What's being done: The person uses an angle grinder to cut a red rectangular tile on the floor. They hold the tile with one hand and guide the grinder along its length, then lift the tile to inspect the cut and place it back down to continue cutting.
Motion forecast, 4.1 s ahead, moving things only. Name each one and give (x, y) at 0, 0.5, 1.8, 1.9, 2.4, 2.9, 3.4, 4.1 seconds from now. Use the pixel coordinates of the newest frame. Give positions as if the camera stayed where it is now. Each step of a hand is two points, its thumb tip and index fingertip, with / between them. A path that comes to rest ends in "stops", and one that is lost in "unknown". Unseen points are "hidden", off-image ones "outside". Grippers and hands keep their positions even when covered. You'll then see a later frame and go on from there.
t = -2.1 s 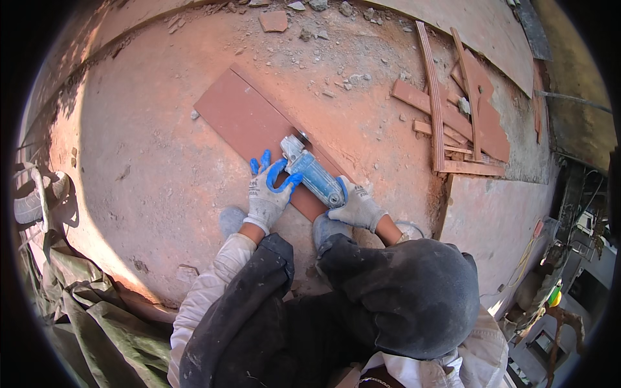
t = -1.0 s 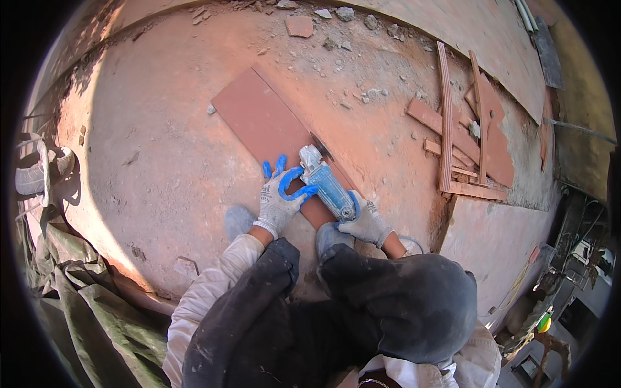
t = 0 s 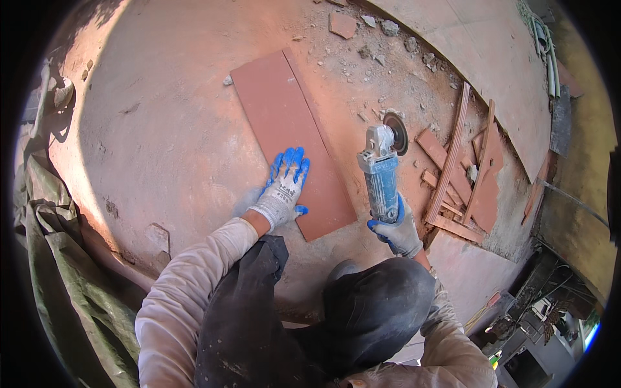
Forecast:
blue angle grinder: (382, 170) (343, 209) (340, 243) (340, 243) (343, 241) stops
red rectangular tile: (291, 141) (306, 174) (303, 168) (303, 168) (305, 166) stops
left hand: (304, 210)/(305, 159) (323, 273)/(303, 240) (325, 247)/(323, 230) stops
right hand: (370, 224)/(378, 198) (344, 256)/(352, 228) (343, 282)/(353, 257) (343, 282)/(353, 257) (347, 280)/(357, 255) (346, 278)/(354, 253) stops

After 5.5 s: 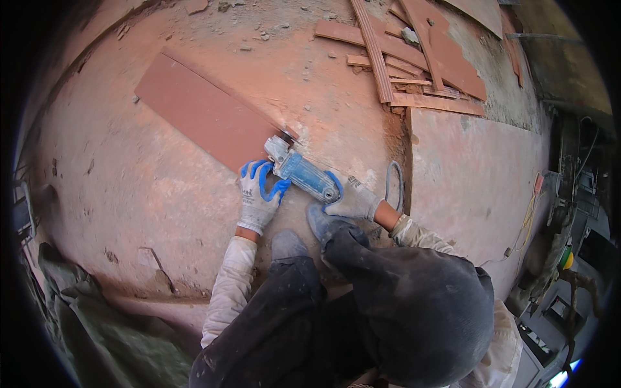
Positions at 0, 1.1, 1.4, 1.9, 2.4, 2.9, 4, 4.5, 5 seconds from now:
right hand: (327, 208)/(325, 178) (326, 207)/(322, 179) (325, 206)/(324, 178) (324, 205)/(323, 178) (326, 207)/(326, 178) (325, 204)/(322, 176) (323, 203)/(320, 168) stops

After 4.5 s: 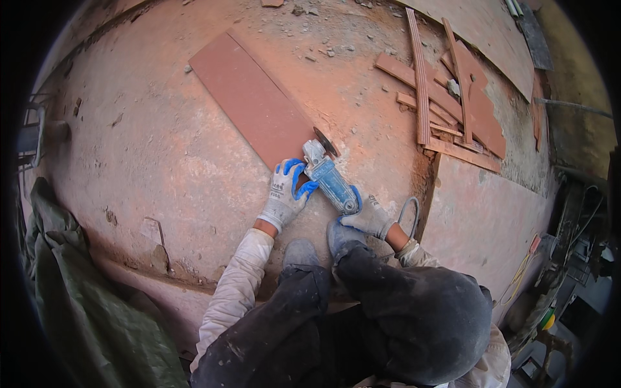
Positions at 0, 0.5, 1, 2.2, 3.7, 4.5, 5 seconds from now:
blue angle grinder: (328, 178) (326, 175) (327, 173) (325, 167) (320, 159) (316, 156) (315, 153)
left hand: (313, 185)/(304, 167) (313, 182)/(303, 164) (310, 178)/(302, 161) (310, 173)/(296, 147) (308, 173)/(289, 141) (304, 181)/(281, 139) (294, 176)/(280, 138)
right hand: (342, 221)/(346, 190) (341, 218)/(345, 188) (339, 216)/(344, 188) (336, 211)/(341, 181) (333, 204)/(337, 177) (330, 199)/(333, 174) (328, 198)/(332, 173)

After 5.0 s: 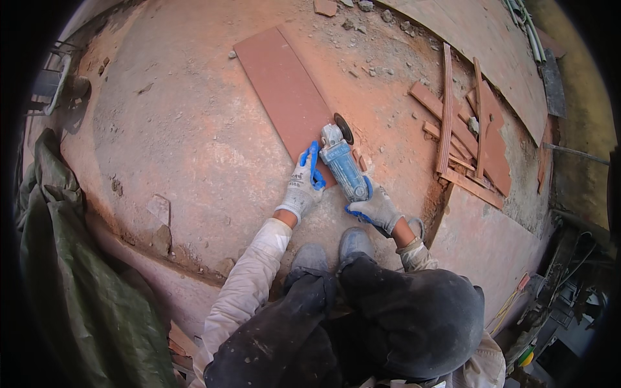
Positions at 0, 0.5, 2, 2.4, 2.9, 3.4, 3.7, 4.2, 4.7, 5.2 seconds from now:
blue angle grinder: (343, 163) (341, 161) (331, 153) (329, 149) (325, 148) (320, 146) (320, 141) (317, 133) (315, 129) (322, 129)
red rectangular tile: (286, 98) (285, 97) (282, 91) (283, 89) (286, 86) (284, 85) (282, 83) (277, 81) (275, 82) (331, 84)
left hand: (319, 181)/(312, 142) (317, 180)/(312, 139) (314, 184)/(303, 142) (314, 186)/(313, 165) (310, 184)/(313, 172) (310, 183)/(312, 172) (310, 184)/(312, 173) (310, 184)/(312, 172) (309, 185)/(312, 172) (342, 159)/(334, 141)
right hand: (349, 207)/(354, 185) (348, 205)/(353, 183) (340, 195)/(347, 179) (338, 192)/(346, 177) (333, 189)/(343, 170) (330, 188)/(344, 159) (329, 183)/(340, 163) (325, 174)/(333, 158) (322, 172)/(330, 154) (327, 188)/(346, 146)

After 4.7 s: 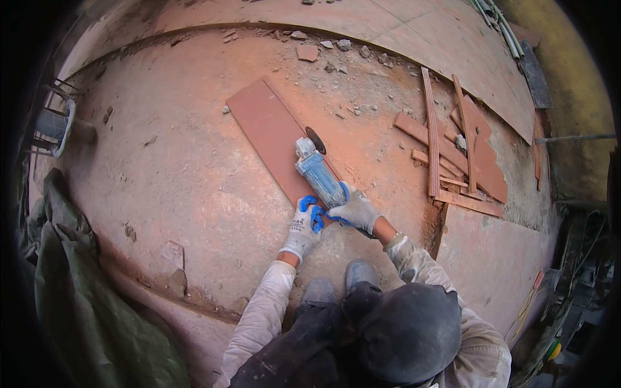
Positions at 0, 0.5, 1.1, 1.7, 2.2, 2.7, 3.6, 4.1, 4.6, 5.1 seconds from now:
blue angle grinder: (318, 172) (347, 181) (419, 214) (393, 205) (443, 231) (417, 203) (449, 216) (476, 251) (475, 246) (479, 244)
red rectangular tile: (274, 141) (318, 156) (318, 156) (318, 156) (318, 156) (318, 156) (347, 148) (360, 145) (328, 156) (253, 197)
left hand: (319, 223)/(320, 212) (344, 202)/(336, 183) (321, 186)/(343, 173) (380, 216)/(388, 201) (418, 254)/(415, 232) (293, 173)/(298, 146) (334, 182)/(326, 162) (329, 185)/(316, 168) (296, 208)/(301, 185) (308, 222)/(297, 188)
right hand: (329, 212)/(335, 193) (333, 230)/(347, 189) (353, 257)/(349, 217) (388, 272)/(394, 223) (420, 267)/(434, 247) (396, 245)/(408, 221) (428, 253)/(436, 235) (460, 262)/(464, 260) (457, 257)/(467, 255) (460, 242)/(483, 235)

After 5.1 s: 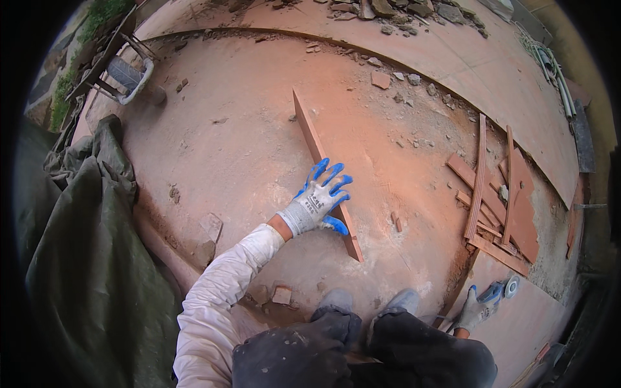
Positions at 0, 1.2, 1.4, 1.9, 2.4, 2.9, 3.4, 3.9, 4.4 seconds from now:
red rectangular tile: (324, 173) (324, 164) (326, 166) (328, 171) (309, 167) (262, 172) (261, 163) (262, 159) (264, 144)
thin red tile strip: hidden (319, 159) (316, 160) (346, 126) (354, 153) (354, 147) (345, 146) (351, 127) (356, 130)
left hand: (345, 232)/(343, 199) (373, 248)/(341, 222) (366, 250)/(339, 223) (366, 250)/(339, 223) (332, 255)/(311, 223) (271, 210)/(259, 184) (277, 203)/(265, 180) (264, 211)/(254, 189) (238, 194)/(229, 179)
right hand: (476, 290)/(499, 287) (323, 182)/(331, 178) (318, 182)/(329, 178) (354, 158)/(358, 161) (369, 176)/(372, 182) (370, 169)/(373, 156) (375, 173)/(371, 148) (377, 155)/(372, 139) (379, 160)/(374, 143)

